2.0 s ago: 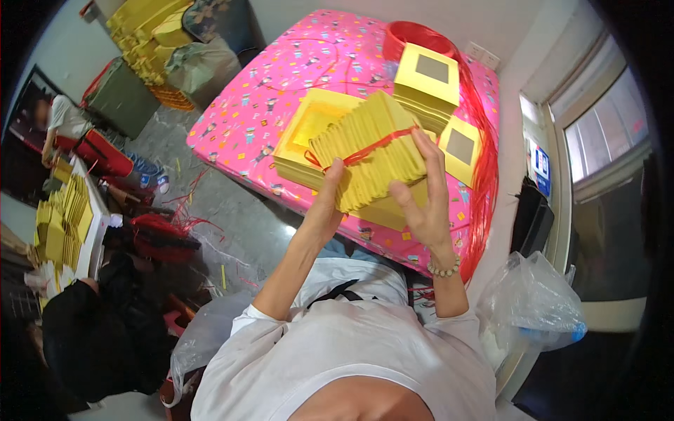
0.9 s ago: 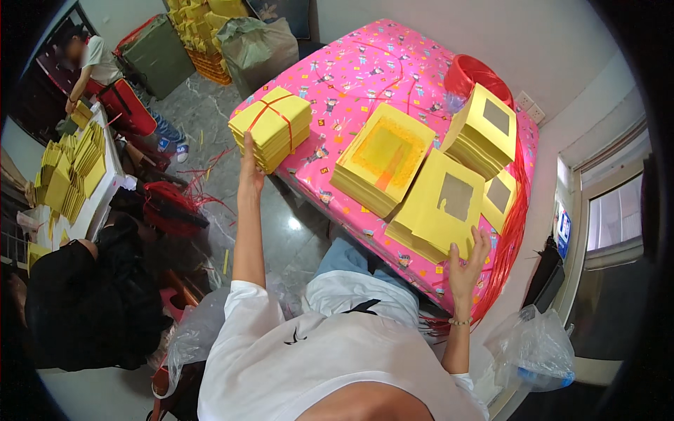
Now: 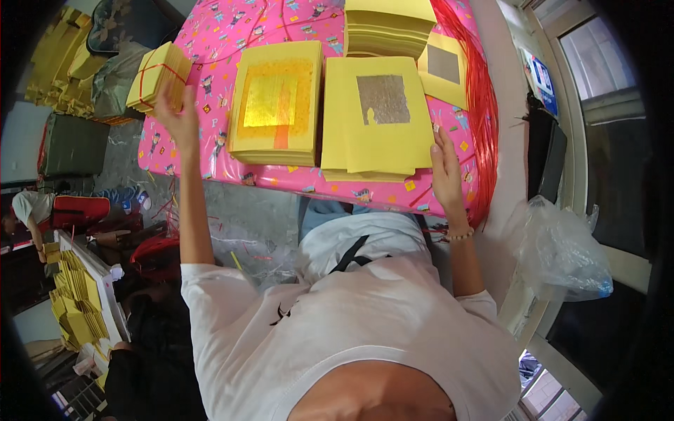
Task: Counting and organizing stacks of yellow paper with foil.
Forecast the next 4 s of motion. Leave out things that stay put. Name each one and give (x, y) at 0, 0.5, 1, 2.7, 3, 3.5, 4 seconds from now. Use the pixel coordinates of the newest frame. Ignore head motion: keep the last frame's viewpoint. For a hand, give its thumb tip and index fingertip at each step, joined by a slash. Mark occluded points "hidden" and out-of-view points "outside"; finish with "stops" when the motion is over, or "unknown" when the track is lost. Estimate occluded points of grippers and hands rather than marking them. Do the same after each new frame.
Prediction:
left hand: (188, 87)/(170, 82) (354, 179)/(372, 150) (351, 169)/(361, 140) (367, 175)/(376, 144) (399, 172)/(400, 144) (392, 132)/(382, 135) (385, 131)/(381, 135)
right hand: (434, 147)/(440, 128) (414, 153)/(418, 130) (422, 123)/(424, 108) (389, 63)/(384, 51) (426, 151)/(422, 141) (388, 178)/(395, 152) (407, 171)/(410, 148)

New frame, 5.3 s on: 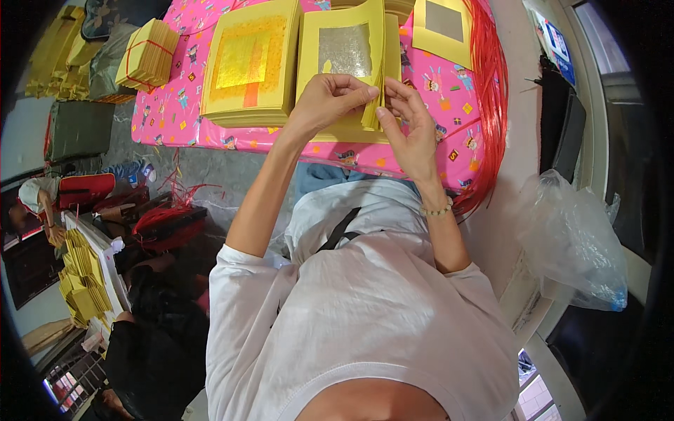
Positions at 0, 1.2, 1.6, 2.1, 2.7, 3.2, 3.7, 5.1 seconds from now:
right hand: (381, 111)/(386, 83) (386, 109)/(395, 83) (386, 108)/(395, 84) (388, 107)/(395, 84) (390, 107)/(396, 84) (393, 106)/(395, 86) (391, 105)/(389, 87) (403, 133)/(405, 116)

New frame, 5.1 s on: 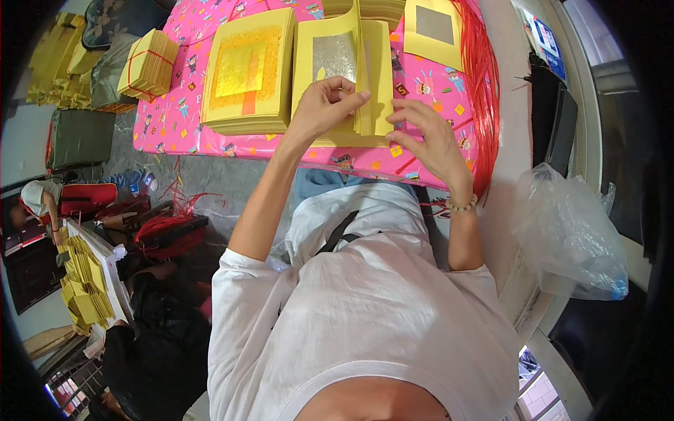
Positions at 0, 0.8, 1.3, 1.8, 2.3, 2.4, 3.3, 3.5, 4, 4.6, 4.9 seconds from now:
batch of yellow sheets with torn silver foil: (333, 67) (334, 67) (340, 63) (342, 41) (347, 54) (347, 50) (354, 74) (354, 70) (364, 70) (373, 77) (370, 79)
left hand: (368, 94)/(358, 100) (369, 96)/(356, 103) (378, 95)/(362, 104) (300, 50)/(281, 35) (314, 74)/(304, 56) (314, 73)/(303, 53) (330, 93)/(332, 82) (320, 87)/(326, 70) (349, 81)/(346, 53) (358, 82)/(352, 53) (351, 64)/(360, 56)
right hand: (396, 135)/(397, 119) (367, 129)/(373, 120) (372, 53)/(372, 58) (395, 55)/(387, 41) (390, 68)/(392, 48) (390, 68)/(390, 48) (399, 90)/(394, 68) (399, 83)/(398, 66) (399, 75)/(404, 49) (394, 75)/(395, 50) (395, 69)/(387, 53)

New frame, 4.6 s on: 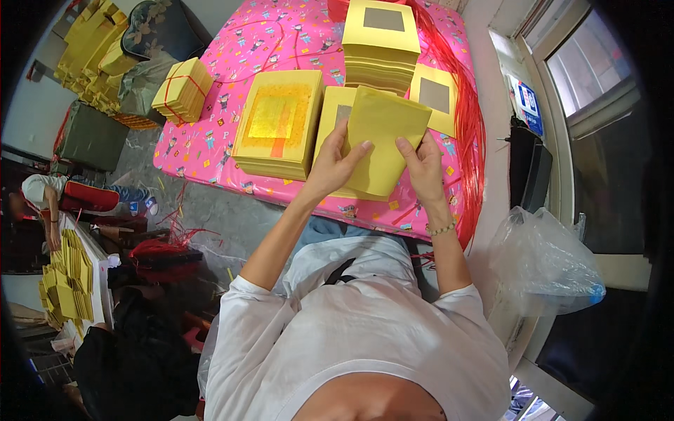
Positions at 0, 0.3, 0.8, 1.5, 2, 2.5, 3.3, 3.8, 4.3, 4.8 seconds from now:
batch of yellow sheets with torn silver foil: (382, 139) (378, 142) (379, 143) (385, 162) (386, 171) (394, 172) (402, 183) (430, 184) (423, 182) (426, 177)
batch of yellow sheets with silver foil: (342, 124) (342, 124) (342, 124) (342, 124) (342, 124) (342, 124) (342, 124) (342, 124) (371, 136) (371, 135)
left hand: (370, 142)/(368, 118) (366, 127)/(373, 121) (370, 133)/(368, 123) (367, 151)/(368, 134) (366, 155)/(367, 136) (373, 153)/(375, 134) (382, 163)/(383, 147) (365, 170)/(364, 153) (366, 184)/(364, 174) (362, 178)/(361, 173)
right hand: (399, 139)/(401, 118) (400, 134)/(394, 120) (396, 133)/(393, 119) (419, 131)/(407, 125) (411, 161)/(402, 165) (406, 179)/(396, 185) (426, 172)/(422, 166) (448, 163)/(447, 158) (436, 163)/(442, 150) (402, 171)/(398, 165)

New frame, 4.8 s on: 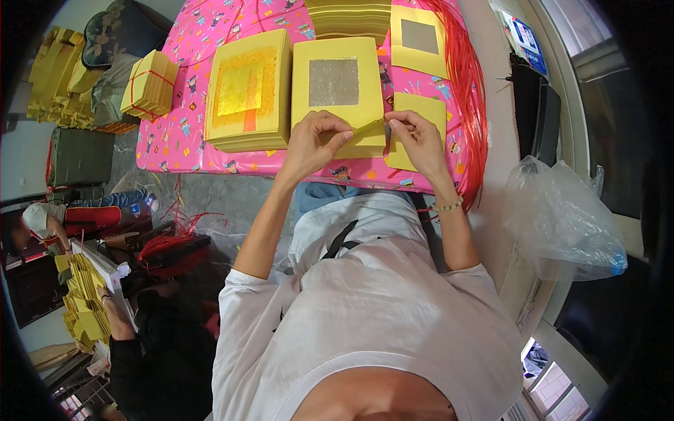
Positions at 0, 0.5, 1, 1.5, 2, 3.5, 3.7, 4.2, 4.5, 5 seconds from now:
left hand: (349, 136)/(347, 132) (347, 136)/(346, 132) (349, 117)/(349, 124) (352, 119)/(352, 117) stops
right hand: (393, 123)/(388, 117) (392, 121)/(388, 116) (353, 133)/(365, 114) (353, 139)/(366, 110) (360, 131)/(372, 99) stops

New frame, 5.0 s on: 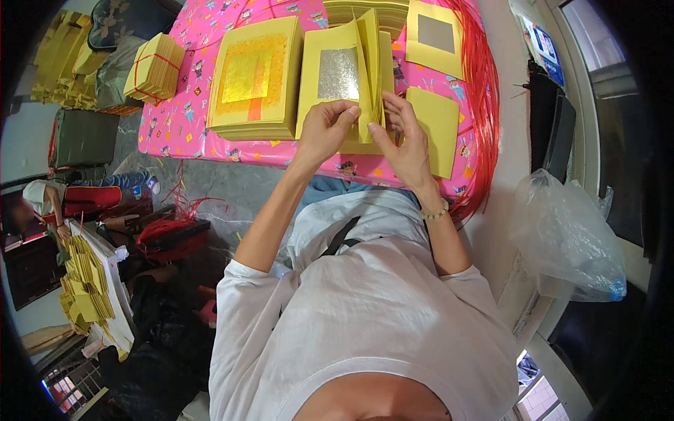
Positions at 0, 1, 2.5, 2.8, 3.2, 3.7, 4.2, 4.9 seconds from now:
batch of yellow sheets with silver foil: (341, 78) (340, 77) (346, 80) (347, 68) (352, 68) (358, 70) (358, 65) (353, 99)
left hand: (356, 109)/(363, 113) (370, 113)/(364, 112) (372, 111)/(367, 112) (330, 89)/(319, 74) (318, 69)/(294, 44) (324, 88)/(311, 63) (325, 82)/(313, 63) (324, 97)/(319, 70)
right hand: (372, 125)/(386, 94) (369, 128)/(381, 96) (370, 68)/(375, 61) (381, 71)/(381, 54) (395, 78)/(394, 54) (399, 88)/(402, 66) (395, 84)/(399, 63) (402, 117)/(398, 80)

